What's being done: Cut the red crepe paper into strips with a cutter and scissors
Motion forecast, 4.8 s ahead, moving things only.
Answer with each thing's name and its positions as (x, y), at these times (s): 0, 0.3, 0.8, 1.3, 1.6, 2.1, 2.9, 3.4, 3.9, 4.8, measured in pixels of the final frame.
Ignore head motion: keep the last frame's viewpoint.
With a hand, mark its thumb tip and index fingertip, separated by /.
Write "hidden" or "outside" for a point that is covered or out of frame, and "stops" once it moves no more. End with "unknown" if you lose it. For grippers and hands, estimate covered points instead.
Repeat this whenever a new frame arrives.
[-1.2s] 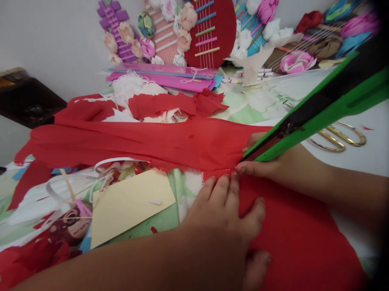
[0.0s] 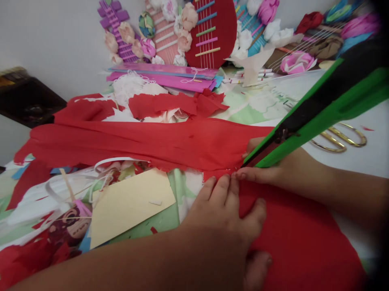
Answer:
green and black utility cutter: (322, 107) (321, 109) (321, 103) (321, 109) (323, 110) (325, 102) (318, 119) (322, 116) (322, 116) (327, 109)
left hand: (270, 260)/(261, 201) (270, 261)/(262, 202) (288, 289)/(268, 210) (285, 288)/(268, 211) (277, 289)/(268, 211) (283, 287)/(269, 212) outside/(273, 214) outside/(273, 214) outside/(270, 214) outside/(273, 215)
right hand: (236, 173)/(253, 167) (237, 170)/(251, 164) (239, 176)/(256, 170) (237, 179)/(256, 172) (236, 178)/(252, 171) (239, 170)/(256, 165) (238, 184)/(260, 175) (239, 179)/(258, 169) (240, 183)/(262, 177) (243, 173)/(264, 171)

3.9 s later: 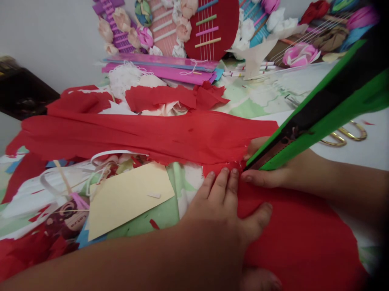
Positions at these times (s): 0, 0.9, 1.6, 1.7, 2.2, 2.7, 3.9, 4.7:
green and black utility cutter: (327, 105) (333, 98) (339, 117) (342, 123) (340, 112) (337, 99) (336, 120) (331, 106)
left hand: (286, 290)/(269, 207) (266, 283)/(272, 207) (256, 267)/(274, 205) (256, 263)/(274, 205) (258, 262)/(272, 207) (256, 241)/(273, 210) (247, 253)/(278, 210) (273, 253)/(276, 209)
right hand: (240, 175)/(262, 170) (243, 166)/(265, 163) (243, 182)/(265, 175) (241, 183)/(265, 175) (239, 176)/(261, 170) (246, 183)/(267, 173) (239, 176)/(265, 170) (248, 191)/(274, 177)

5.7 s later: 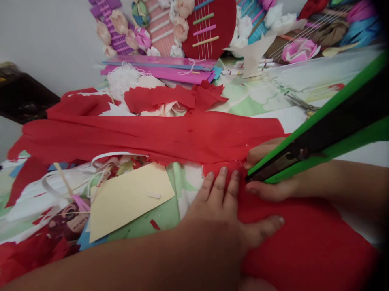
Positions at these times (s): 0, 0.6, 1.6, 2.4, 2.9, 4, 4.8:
green and black utility cutter: (329, 123) (329, 92) hidden (325, 132) (344, 96) (345, 131) (352, 123)
left hand: (261, 242)/(269, 199) (262, 245)/(282, 215) (267, 243)/(283, 213) (254, 268)/(285, 220) (253, 251)/(278, 216) (275, 242)/(259, 190) (272, 272)/(281, 225)
right hand: (244, 186)/(266, 179) (255, 191)/(263, 174) unknown

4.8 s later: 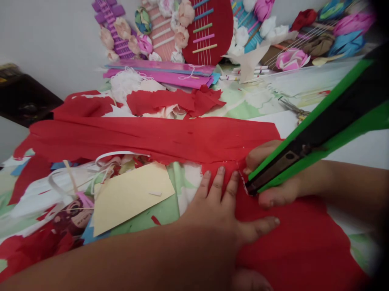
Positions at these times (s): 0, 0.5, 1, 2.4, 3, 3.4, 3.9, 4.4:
green and black utility cutter: (327, 125) (322, 111) (386, 127) outside (383, 189) outside outside (365, 135)
left hand: (265, 263)/(273, 220) (262, 290)/(281, 219) outside/(277, 218) outside/(276, 220) outside/(278, 221) unknown
right hand: (256, 205)/(266, 183) (244, 163)/(246, 154) (267, 196)/(263, 188) (265, 213)/(265, 209) (264, 211)/(249, 185) unknown

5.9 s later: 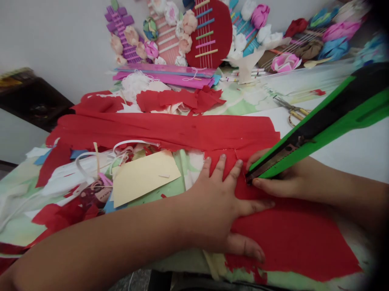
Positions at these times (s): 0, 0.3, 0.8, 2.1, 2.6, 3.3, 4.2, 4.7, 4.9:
green and black utility cutter: (320, 121) (321, 136) (320, 123) (322, 123) (317, 128) (316, 125) (317, 130) (318, 133) (317, 126)
right hand: (254, 182)/(256, 184) (253, 187)/(255, 189) (256, 187)/(257, 187) (254, 177)/(252, 175) (251, 180)/(250, 179) (257, 184)/(262, 186) unknown

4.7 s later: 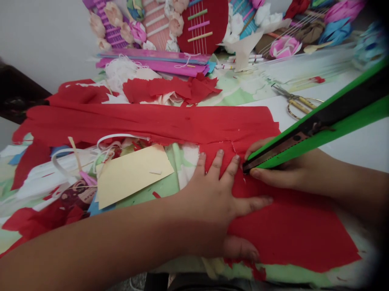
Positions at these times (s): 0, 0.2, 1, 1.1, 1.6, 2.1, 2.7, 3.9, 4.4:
green and black utility cutter: (325, 120) (324, 111) (330, 113) (332, 110) (329, 117) (329, 114) (333, 104) (321, 121) (328, 110)
right hand: (252, 174)/(252, 172) (252, 175)/(253, 176) (253, 173)/(255, 174) (257, 178)/(261, 180) (254, 181)/(260, 185) (252, 181)/(253, 179) (259, 180)/(249, 171) (254, 183)/(251, 181) (259, 181)/(256, 179)

